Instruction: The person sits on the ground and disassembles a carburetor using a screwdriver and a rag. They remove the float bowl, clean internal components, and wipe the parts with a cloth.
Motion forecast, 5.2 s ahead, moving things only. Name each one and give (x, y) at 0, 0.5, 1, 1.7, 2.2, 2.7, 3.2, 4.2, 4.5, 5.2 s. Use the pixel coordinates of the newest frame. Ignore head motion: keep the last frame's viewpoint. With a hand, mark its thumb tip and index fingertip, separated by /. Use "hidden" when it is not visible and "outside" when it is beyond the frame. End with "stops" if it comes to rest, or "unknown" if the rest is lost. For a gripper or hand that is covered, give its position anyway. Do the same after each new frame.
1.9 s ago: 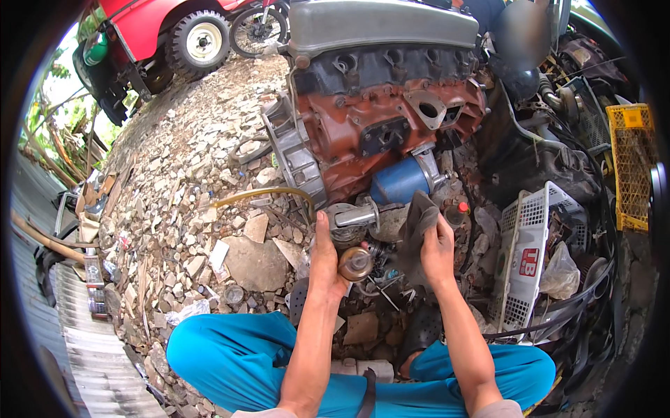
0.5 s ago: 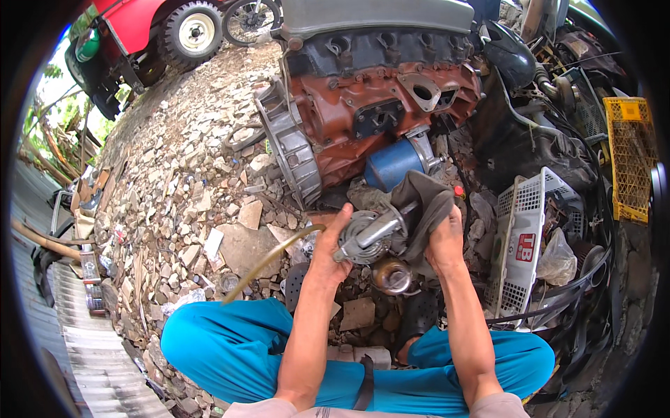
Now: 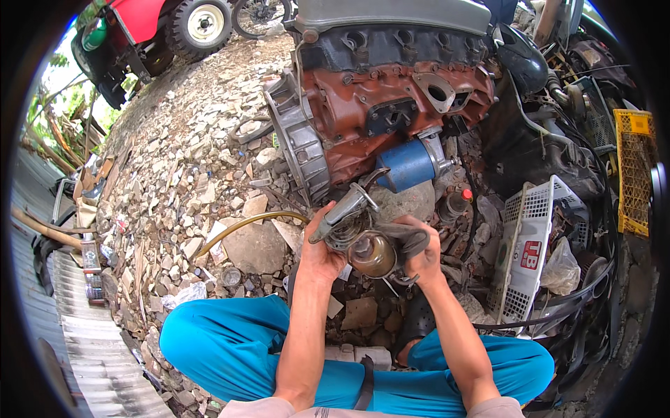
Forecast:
metal carburetor with amber bowl and hose: (356, 230) (357, 236) (352, 240) (352, 248) (349, 245) (349, 240) (347, 242) (415, 211) (397, 225) (351, 219)
dark grey rag: (405, 242) (409, 229) (383, 247) (379, 273) (375, 266) (380, 267) (380, 263) (458, 213) (435, 228) (374, 245)
left hand: (328, 204)/(347, 202) (332, 204)/(352, 204) (329, 205)/(345, 209) (331, 208)/(343, 213) (332, 209)/(343, 214) (328, 207)/(338, 212) (322, 206)/(334, 208) (359, 234)/(378, 210) (369, 211)/(388, 215) (327, 210)/(340, 200)
right hand: (412, 232)/(392, 224) (416, 218)/(397, 223) (388, 256)/(383, 237) (375, 276)/(364, 256) (380, 270)/(363, 250) (377, 261)/(372, 235) (378, 262)/(362, 243) (445, 213)/(467, 186) (425, 219)/(442, 200) (376, 260)/(381, 235)

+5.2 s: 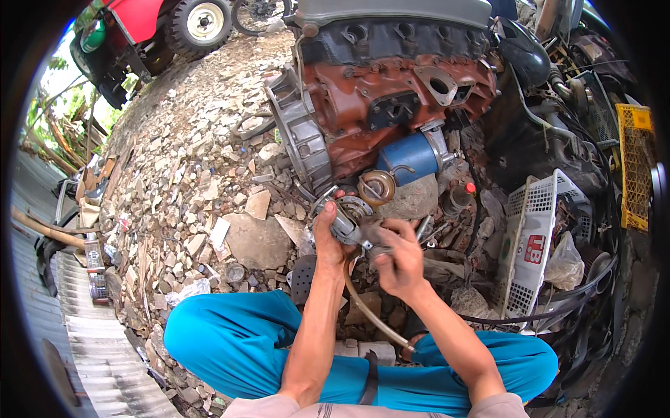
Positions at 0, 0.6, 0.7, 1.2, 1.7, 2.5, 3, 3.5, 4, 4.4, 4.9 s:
metal carburetor with amber bowl and hose: (354, 212) (353, 219) (350, 219) (354, 220) (358, 221) (339, 216) (351, 223) (355, 230) (346, 220) (325, 208) (361, 217)
dark grey rag: (377, 238) (364, 231) (359, 236) (362, 237) (363, 220) (377, 251) (350, 231) (345, 233) (348, 226) (342, 234) (364, 236)
left hand: (329, 203)/(343, 193) (329, 208)/(336, 196) (323, 206)/(335, 197) (338, 214)/(335, 197) (359, 225)/(338, 185) (305, 218)/(311, 180) (333, 230)/(322, 180) (331, 239)/(330, 179) (321, 218)/(314, 178) (288, 208)/(302, 180) (357, 227)/(328, 181)
right hand: (379, 253)/(384, 228) (346, 293)/(361, 232) (343, 292)/(358, 234) (341, 286)/(361, 221) (342, 286)/(365, 215) (378, 249)/(386, 239) (344, 271)/(352, 233) (328, 288)/(351, 235) (335, 280)/(351, 220) (328, 288)/(345, 229) (347, 280)/(361, 211)

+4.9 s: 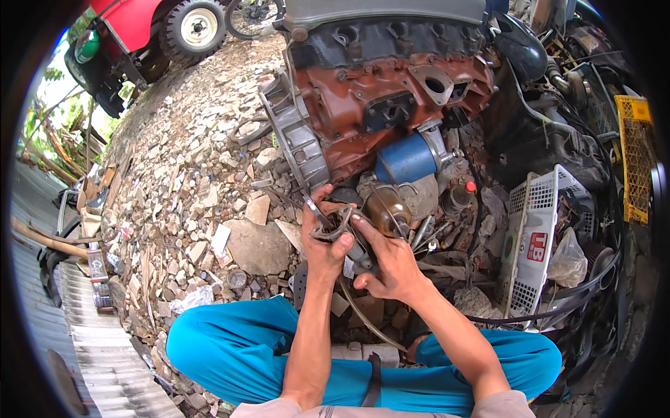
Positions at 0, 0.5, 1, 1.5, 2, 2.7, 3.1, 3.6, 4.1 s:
metal carburetor with amber bowl and hose: (358, 223) (349, 225) (360, 229) (367, 228) (370, 227) (339, 218) (333, 210) (355, 218) (355, 218)
dark grey rag: (362, 242) (375, 256) (374, 261) (374, 253) (382, 257) (376, 270) (373, 259) (382, 266) (378, 265)
left hand: (354, 234)/(324, 187) (332, 234)/(310, 185) (336, 243)/(320, 186) (364, 246)/(328, 186) (371, 244)/(327, 189) (301, 227)/(306, 188) (292, 208)/(327, 199) (314, 202)/(349, 209) (310, 200)/(345, 208)
right hand: (346, 287)/(358, 217) (342, 290)/(361, 234) (347, 300)/(366, 234) (356, 274)/(370, 222) (375, 264)/(381, 224) (352, 269)/(362, 247) (386, 236)/(390, 216) (371, 247)/(387, 224) (362, 249)/(380, 213)

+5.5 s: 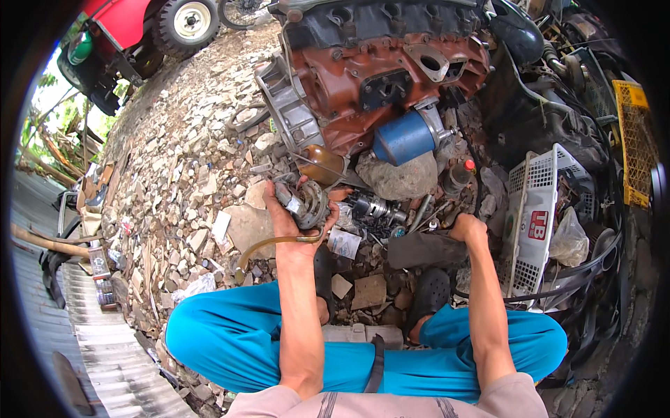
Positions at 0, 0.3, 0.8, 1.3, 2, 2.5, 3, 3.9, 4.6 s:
metal carburetor with amber bowl and hose: (309, 192) (317, 194) (324, 194) (336, 196) (331, 194) (329, 194) (336, 193) (331, 196) (325, 196)
dark grey rag: (426, 251) (432, 238) stops
slim metal screwdriver: hidden hidden hidden (401, 232) (458, 192) (447, 191) (429, 264) (403, 287) (459, 180)
left hand: (269, 182)/(305, 180) (276, 183)/(310, 183) (285, 181)/(320, 183) (286, 178)/(329, 178) (283, 178)/(324, 177) (279, 180)/(321, 176) (287, 178)/(328, 175) (281, 180)/(322, 179) (276, 183)/(316, 181)
right hand: (456, 230)/(458, 226) (398, 250)/(400, 242) (413, 245)/(410, 234) (411, 235)/(412, 226) (461, 182)/(463, 188) (457, 176)/(449, 186) (429, 268)/(427, 267) (381, 271)/(385, 269) (456, 188)/(457, 178)

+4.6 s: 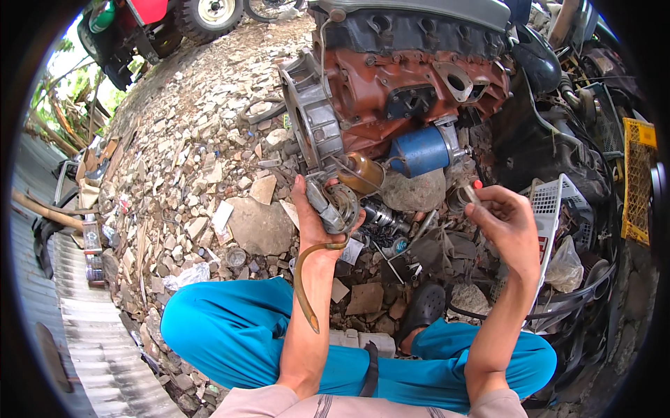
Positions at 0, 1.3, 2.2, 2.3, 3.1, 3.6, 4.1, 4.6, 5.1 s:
metal carburetor with amber bowl and hose: (340, 199) (373, 209) (342, 199) (345, 201) (357, 206) (365, 210) (358, 204) (361, 203) (342, 200)
slim metal screwdriver: (474, 199) (437, 195) (467, 196) (457, 195) (454, 190) (428, 224) (454, 213) (403, 226) (395, 223)
left hand: (293, 179)/(333, 182) (331, 186)/(385, 186) (300, 180)/(352, 177) (306, 180)/(359, 177) (321, 180)/(368, 184) (329, 180)/(378, 188) (320, 178)/(360, 186) (314, 177)/(354, 185) (291, 186)/(334, 182)
right hand: (471, 205)/(472, 196) (432, 200)/(430, 205) (466, 200)/(469, 203) (452, 197)/(458, 200) (435, 200)/(432, 193) (408, 210)/(406, 202) (452, 224)/(451, 217) (423, 243)/(428, 232) (411, 242)/(412, 238)

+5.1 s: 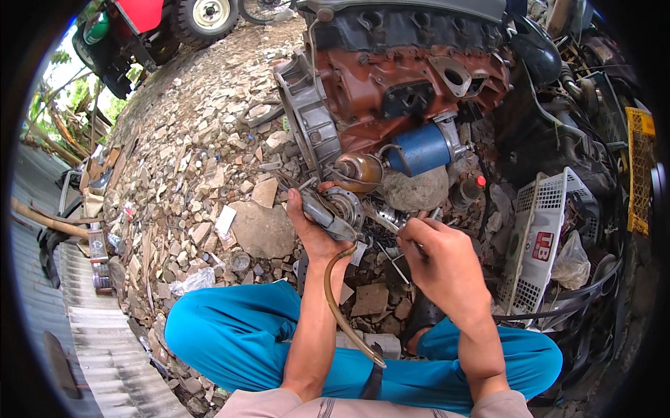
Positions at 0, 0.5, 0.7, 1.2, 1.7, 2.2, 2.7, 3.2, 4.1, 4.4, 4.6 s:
metal carburetor with amber bowl and hose: (339, 203) (329, 201) (327, 201) (329, 203) (321, 208) (329, 204) (331, 203) (324, 204) (326, 204) (333, 204) (334, 204)
slim metal screwdriver: (394, 226) (378, 237) (375, 235) (373, 238) (371, 237) (452, 208) (437, 238) (400, 272) (415, 262) (407, 260) (411, 259)
left hand: (287, 191)/(330, 185) (270, 204)/(310, 184) (269, 206)/(310, 185) (271, 209)/(308, 187) (271, 214)/(306, 188) (269, 210)/(314, 179) (271, 206)/(315, 184) (266, 208)/(308, 184) (270, 210)/(311, 183) (276, 208)/(315, 186) (277, 208)/(315, 186)
right hand: (410, 245)/(411, 241) (393, 258)/(392, 253) (391, 256)/(390, 251) (394, 255)/(391, 246) (394, 256)/(388, 243) (459, 208)/(444, 179) (422, 223)/(412, 207) (365, 248)/(367, 241) (373, 241)/(377, 233) stops

